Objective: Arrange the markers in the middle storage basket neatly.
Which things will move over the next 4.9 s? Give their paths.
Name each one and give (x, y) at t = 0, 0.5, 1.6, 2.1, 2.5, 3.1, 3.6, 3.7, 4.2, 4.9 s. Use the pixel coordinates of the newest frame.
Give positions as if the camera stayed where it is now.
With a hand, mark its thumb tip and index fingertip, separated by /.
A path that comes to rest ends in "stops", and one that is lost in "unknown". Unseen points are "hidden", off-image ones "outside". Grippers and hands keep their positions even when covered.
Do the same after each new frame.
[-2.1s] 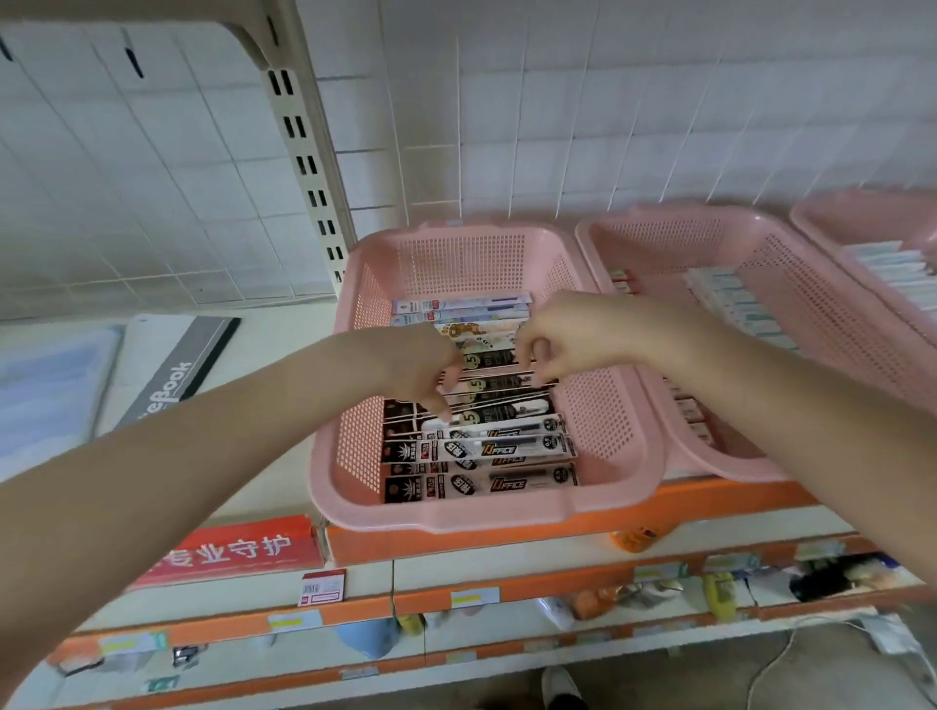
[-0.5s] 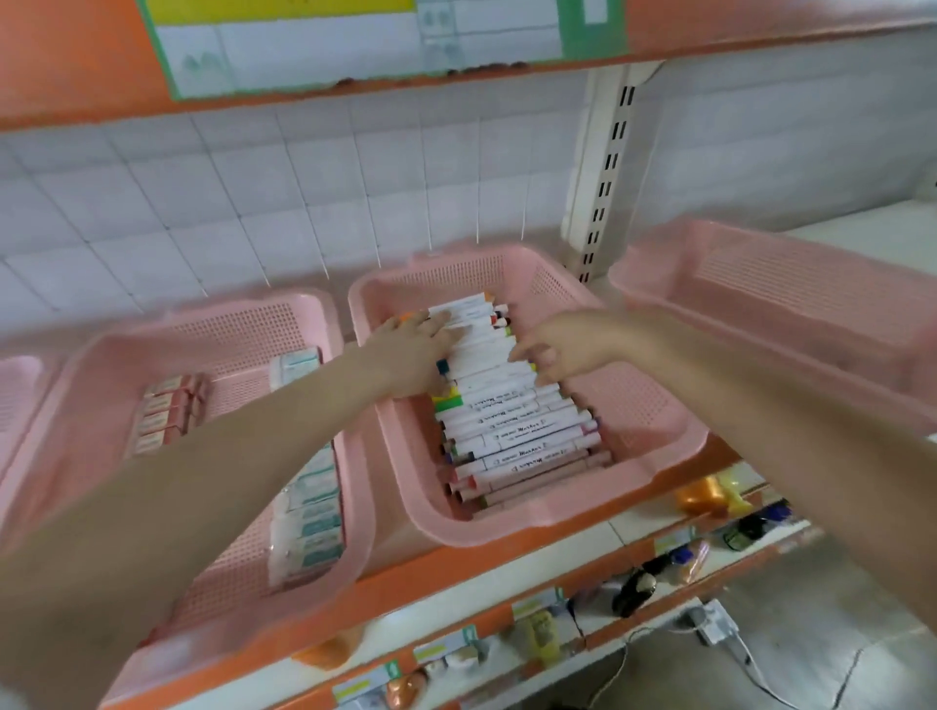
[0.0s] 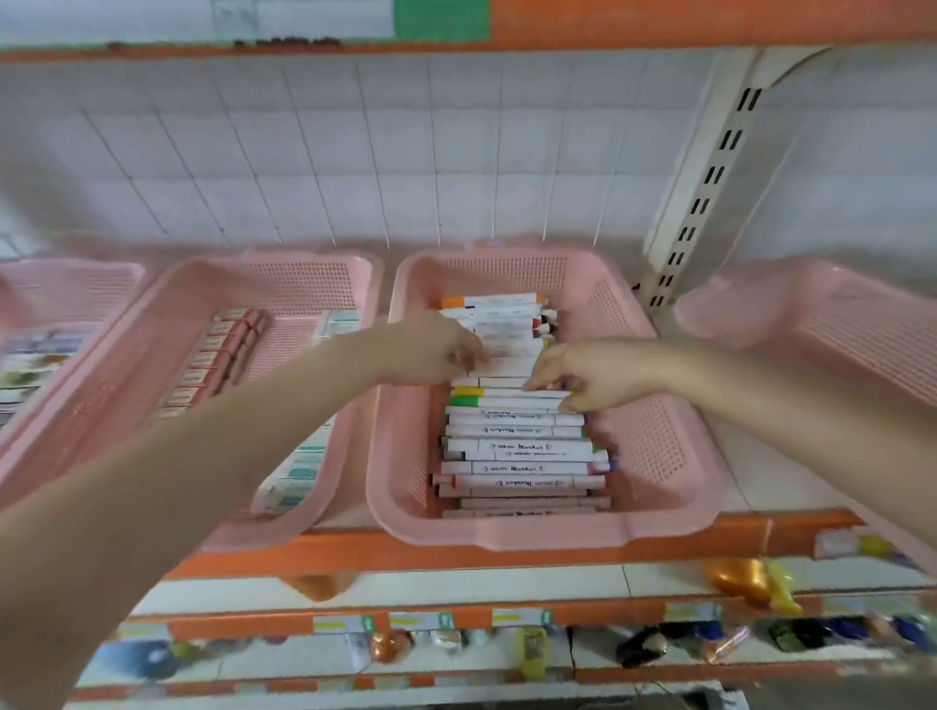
bunch of white markers: (505, 359) (502, 367) (504, 371) (509, 375) (503, 368) (505, 360) (504, 354) (504, 355) (496, 358) (477, 335)
left hand: (463, 363)/(481, 353) (438, 383)/(459, 397) (476, 392)/(465, 390) unknown
right hand: (555, 408)/(519, 386) (551, 402)/(514, 401) (540, 377)/(524, 379) (553, 354)/(529, 362) (549, 367)/(515, 357) (561, 362)/(528, 364) (571, 338)/(535, 338) (571, 337)/(534, 339) (521, 398)/(510, 355) (483, 348)/(452, 292)

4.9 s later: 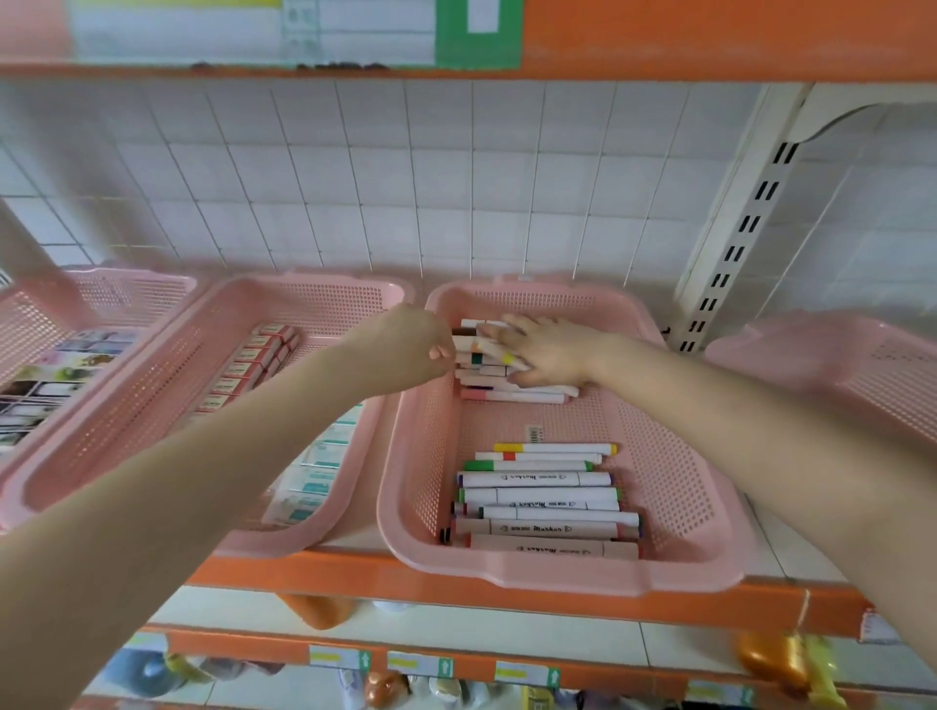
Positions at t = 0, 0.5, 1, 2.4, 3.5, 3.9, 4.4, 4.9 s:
bunch of white markers: (501, 366) (508, 375) (526, 371) (526, 384) (535, 397) (535, 404) (521, 377) (521, 377)
left hand: (443, 353)/(444, 362) (486, 395)/(476, 317) (501, 403)/(485, 324) (490, 429)/(491, 341) (494, 441)/(511, 426) (502, 450)/(502, 442) (523, 497)/(517, 455) (524, 508)/(522, 467)
right hand: (505, 379)/(479, 323) (516, 423)/(494, 321) (548, 424)/(543, 316) (547, 427)/(577, 416) (591, 452)/(581, 440) (564, 447)/(568, 456) (561, 487)/(546, 458) (558, 511)/(540, 462)

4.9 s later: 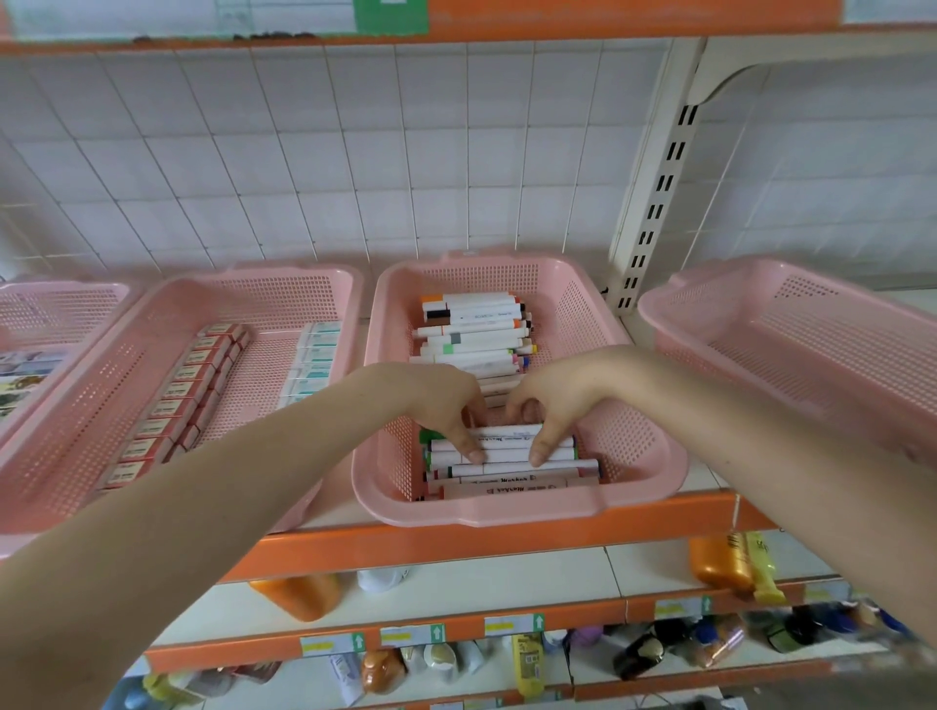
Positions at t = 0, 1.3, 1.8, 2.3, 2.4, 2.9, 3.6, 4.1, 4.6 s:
right hand: (523, 461)/(503, 423) (548, 481)/(503, 422) (530, 432)/(503, 404) (512, 426)/(523, 433) (515, 461)/(502, 425) (528, 432)/(514, 418) (536, 398)/(502, 403) (527, 413)/(517, 415) (549, 455)/(541, 440)

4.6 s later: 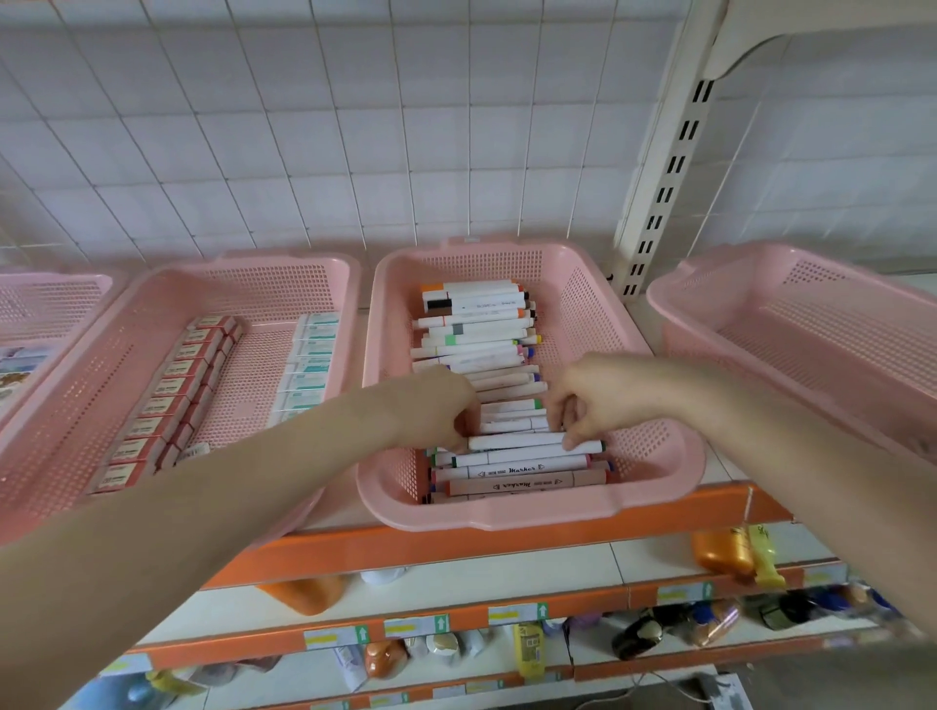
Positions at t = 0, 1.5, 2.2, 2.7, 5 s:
bunch of white markers: (480, 344) (493, 373) (476, 335) (476, 335) (469, 339)
left hand: (470, 444)/(476, 427) (461, 396)/(472, 384) (417, 270)/(416, 300) (403, 256)/(416, 296) (440, 295)/(442, 332)
right hand: (558, 450)/(549, 435) (546, 388)/(530, 393) (511, 286)/(508, 310) (523, 258)/(524, 290) (470, 372)/(500, 328)

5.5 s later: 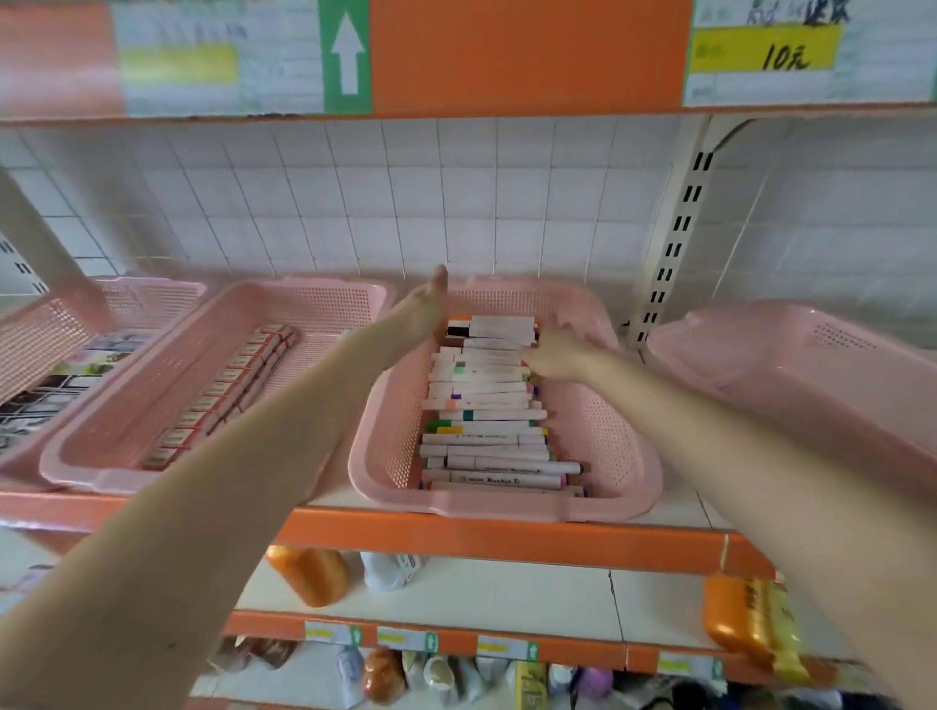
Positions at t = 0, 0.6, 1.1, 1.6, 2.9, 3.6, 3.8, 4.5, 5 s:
bunch of white markers: (488, 369) (483, 399) (477, 406) (481, 405) (489, 388) (492, 363) (492, 354) (490, 355) (483, 365)
left hand: (451, 271)/(452, 284) (454, 452)/(432, 443) (430, 452)/(446, 435) (446, 442)/(472, 419) (467, 420)/(489, 399) (466, 361)/(464, 341) (473, 363)/(469, 328) (476, 358)/(471, 325) (462, 394)/(467, 348)
right hand: (508, 351)/(529, 330) (529, 413)/(549, 419) (551, 415)/(563, 427) (564, 428)/(569, 427) (533, 410)/(535, 416) (545, 355)/(534, 363) (530, 349)/(519, 347) (520, 335)/(515, 343) (519, 375)/(509, 379)

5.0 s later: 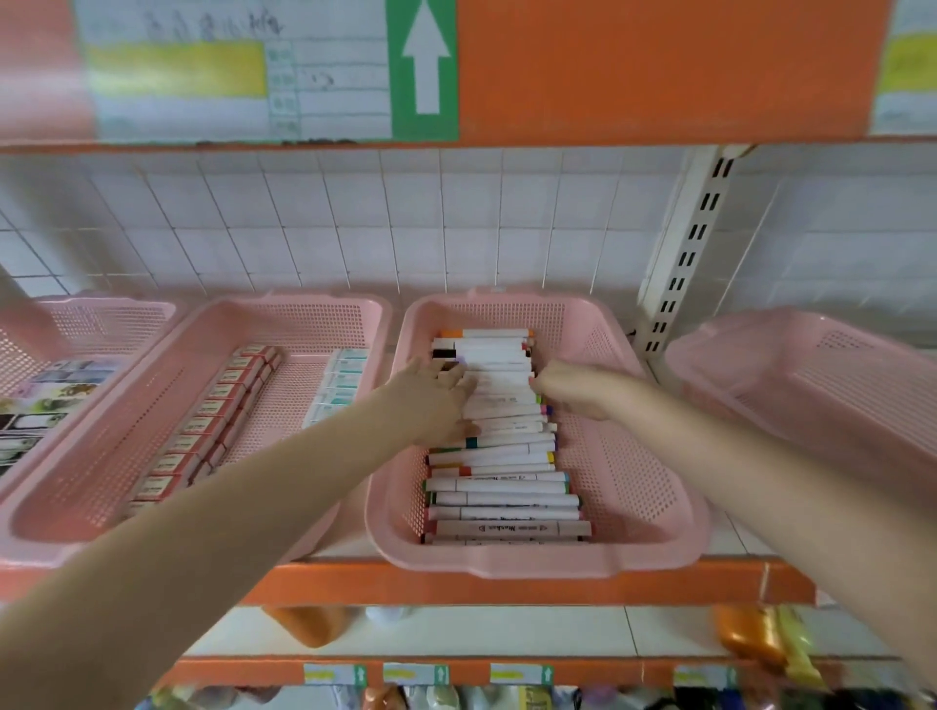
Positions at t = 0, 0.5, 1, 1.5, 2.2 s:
bunch of white markers: (498, 389) (496, 408) (488, 418) stops
single white marker: hidden hidden (497, 434) (505, 391) (503, 470)
left hand: (474, 419)/(474, 367) (441, 423)/(463, 363) (454, 437)/(460, 435) (451, 396)/(462, 391) (452, 462)/(462, 456)
right hand: (530, 393)/(517, 397) (549, 424)/(546, 444) (545, 445)/(527, 430) (545, 376)/(536, 373) (529, 467)/(526, 462)

